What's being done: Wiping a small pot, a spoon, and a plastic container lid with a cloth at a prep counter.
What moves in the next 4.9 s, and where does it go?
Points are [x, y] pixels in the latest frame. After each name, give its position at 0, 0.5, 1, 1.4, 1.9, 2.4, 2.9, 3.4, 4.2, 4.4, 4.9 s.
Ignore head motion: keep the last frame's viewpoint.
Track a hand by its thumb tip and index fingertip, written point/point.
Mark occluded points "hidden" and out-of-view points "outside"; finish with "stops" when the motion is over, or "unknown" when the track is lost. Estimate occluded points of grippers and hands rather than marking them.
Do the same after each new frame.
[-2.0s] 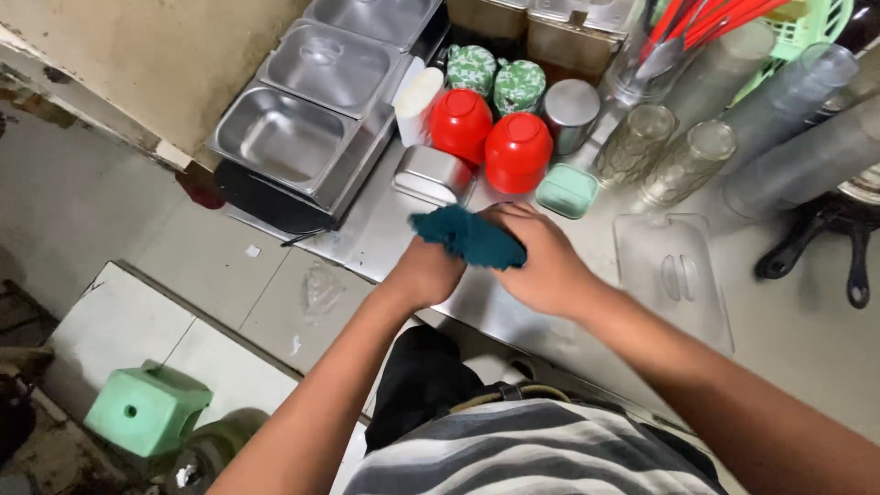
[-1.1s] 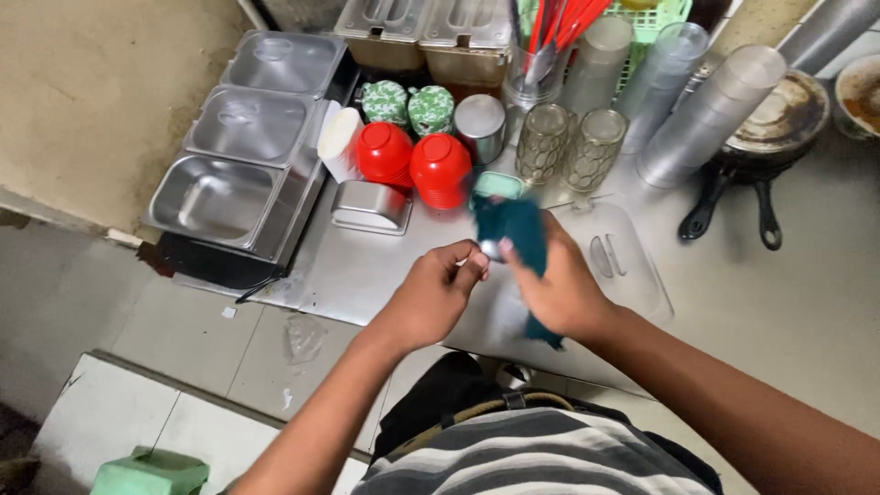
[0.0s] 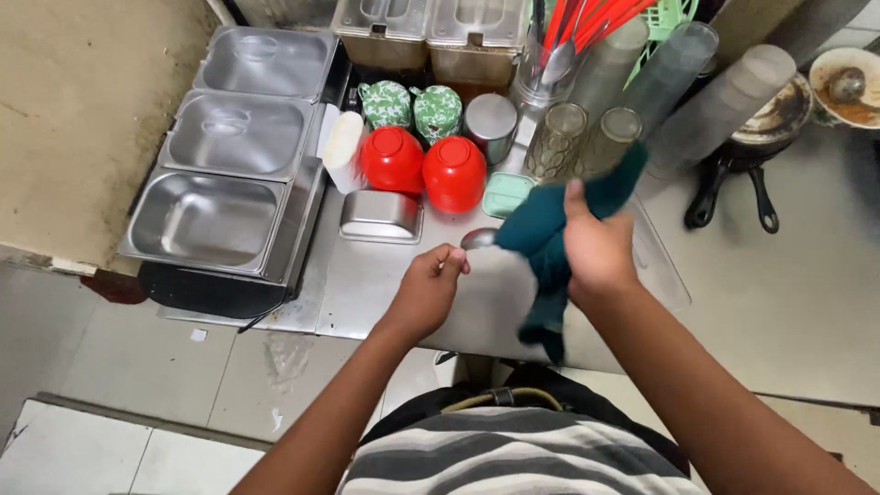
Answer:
teal cloth: [550, 241] [496, 232] [455, 272] [479, 247] [508, 291] stops
metal spoon: [463, 246] [456, 243] [441, 274] [431, 296] [457, 254] [516, 202] outside outside outside outside [558, 18]
left hand: [459, 250]/[463, 271] [446, 246]/[447, 264] [437, 280]/[440, 291] [438, 272]/[445, 275] [451, 237]/[453, 241] [510, 196]/[515, 194] outside outside outside outside outside
right hand: [570, 189]/[543, 209] [485, 201]/[470, 226] [474, 293]/[435, 246] [484, 260]/[473, 227] [552, 253]/[564, 262] [557, 234]/[546, 255] outside outside outside outside outside

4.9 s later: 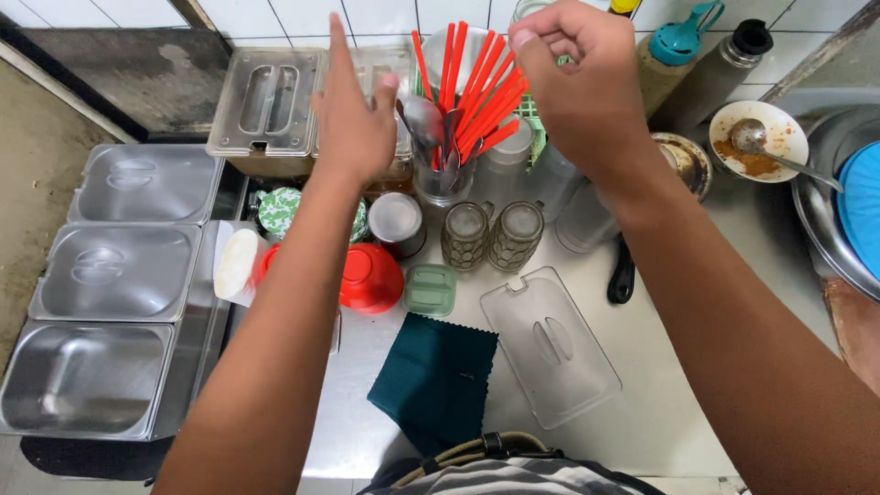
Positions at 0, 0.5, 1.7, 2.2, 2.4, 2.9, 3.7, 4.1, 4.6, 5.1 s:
clear plastic container lid: [551, 344] [551, 344] [551, 344] [551, 344] [551, 344] [551, 344] [550, 339] [547, 346] [343, 426] [279, 480]
left hand: [393, 80]/[334, 11] [427, 371]/[406, 334] [270, 473]/outside [176, 394]/[206, 413] [93, 370]/[124, 360] [270, 308]/[297, 310] [519, 347]/[502, 349] [504, 331]/[501, 341] [296, 420]/[346, 387] [183, 473]/[271, 430]
right hand: [515, 38]/[508, 41] [455, 385]/[460, 349] [385, 487]/[388, 425] [142, 356]/[156, 339] [95, 335]/[106, 316] [311, 317]/[320, 317] [551, 378]/[609, 325] [571, 338]/[569, 348] [338, 492]/[338, 472] [314, 470]/[305, 454]

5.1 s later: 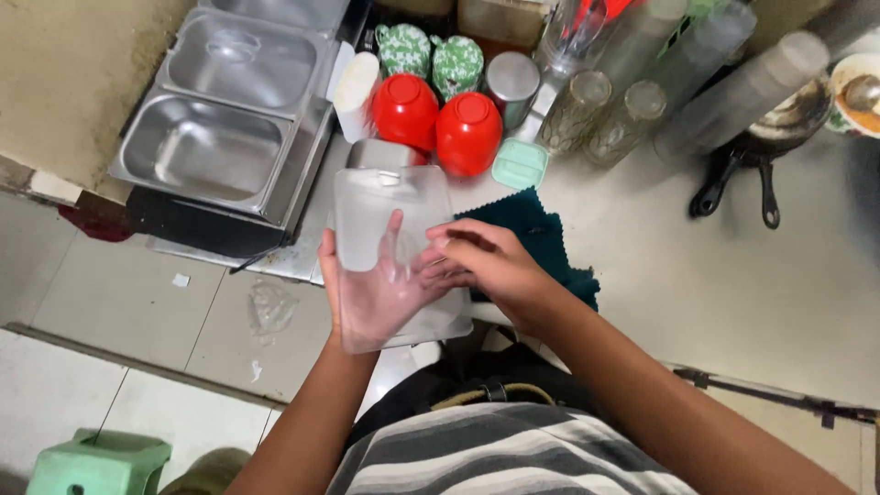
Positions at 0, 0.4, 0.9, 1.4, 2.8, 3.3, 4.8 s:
teal cloth: [531, 241] [531, 241] [509, 262] [461, 185] [510, 250] [539, 257] [531, 240]
clear plastic container lid: [400, 256] [385, 247] [410, 244] [453, 259] [516, 236] [513, 226] [528, 251]
left hand: [322, 226]/[404, 210] [324, 206]/[408, 201] [444, 243]/[385, 186] [430, 189]/[473, 191] [467, 185]/[530, 194] [485, 176]/[531, 176] [514, 185]/[547, 204]
right hand: [443, 243]/[427, 240] [486, 250]/[493, 242] [500, 322]/[493, 258] [487, 227]/[481, 180] [535, 248]/[502, 264] [526, 213]/[494, 241] [550, 195]/[513, 219]

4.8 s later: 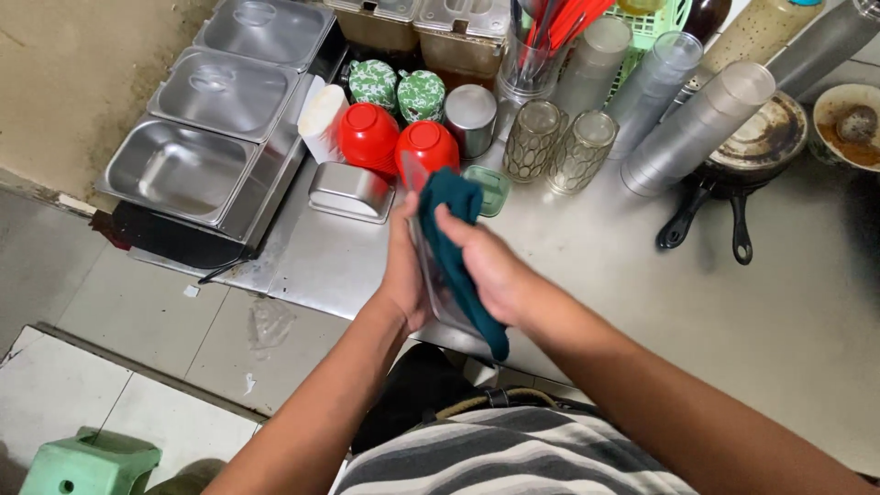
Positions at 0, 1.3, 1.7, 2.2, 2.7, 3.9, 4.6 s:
teal cloth: [454, 254] [477, 246] [475, 253] [505, 240] [527, 226] [459, 189] [444, 223]
clear plastic container lid: [433, 261] [436, 245] [447, 255] [448, 264] [457, 259] [450, 255] [409, 229]
left hand: [415, 197]/[465, 220] [408, 182]/[469, 193] [423, 205]/[458, 203] [478, 251]/[442, 195] [409, 212]/[419, 245] [385, 205]/[411, 231] [365, 192]/[388, 195]
right hand: [446, 207]/[421, 230] [447, 194]/[466, 177] [453, 189]/[441, 211] [484, 176]/[469, 184] [510, 167]/[504, 179] [433, 228]/[428, 185] [410, 290]/[394, 228]

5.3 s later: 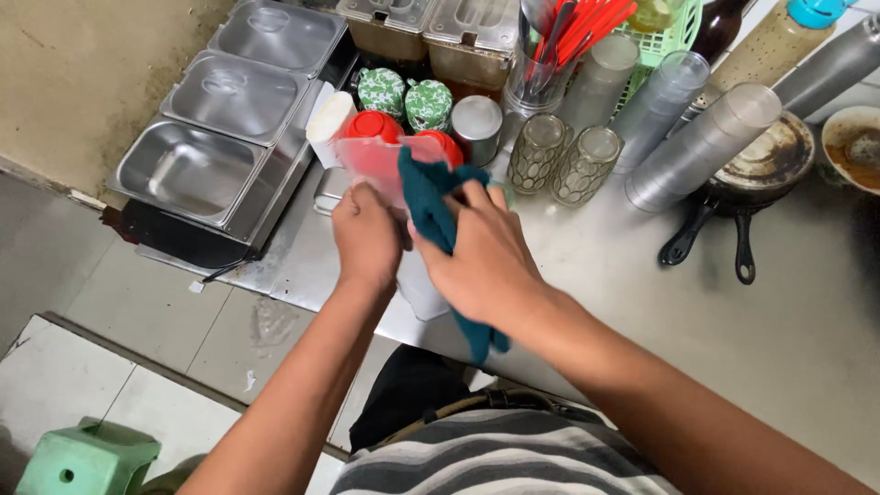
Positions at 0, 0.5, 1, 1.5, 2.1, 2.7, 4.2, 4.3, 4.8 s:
teal cloth: [443, 227] [510, 184] [452, 151] [407, 158] [291, 269] [346, 181] [351, 239] [361, 208] [323, 264]
clear plastic container lid: [407, 220] [403, 223] [459, 256] [399, 245] [328, 249] [371, 307] [325, 259] [341, 272] [334, 263]
left hand: [362, 181]/[385, 206] [334, 193]/[359, 218] [405, 194]/[426, 223] [348, 190]/[368, 210] [292, 197]/[326, 209] [289, 220]/[365, 257] [251, 203]/[299, 231] [264, 209]/[312, 241] [279, 214]/[315, 240]
right hand: [419, 239]/[433, 221] [512, 132]/[480, 148] [421, 160]/[453, 152] [396, 176]/[393, 192] [247, 311]/[262, 265] [322, 201]/[359, 247] [329, 261]/[339, 261] [343, 225]/[360, 242] [279, 281]/[310, 229]

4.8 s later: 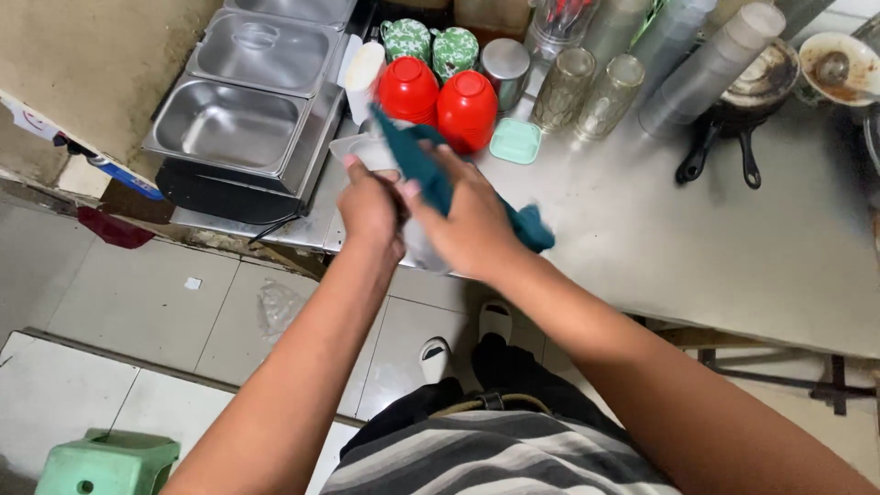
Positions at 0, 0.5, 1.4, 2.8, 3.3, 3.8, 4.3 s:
teal cloth: [440, 179] [486, 170] [522, 64] [503, 104] [508, 85] [575, 134] [583, 129]
clear plastic container lid: [406, 203] [431, 184] [505, 185] [442, 122] [479, 133] [486, 143] [500, 128]
left hand: [348, 158]/[385, 182] [355, 140]/[396, 172] [445, 84]/[489, 153] [400, 92]/[440, 98] [426, 94]/[466, 126] [412, 112]/[444, 149] [440, 99]/[464, 119]
right hand: [402, 198]/[419, 148] [464, 155]/[467, 184] [512, 105]/[508, 66] [506, 163]/[485, 131] [501, 111]/[518, 73] [545, 76]/[523, 103] [563, 80]/[562, 108]

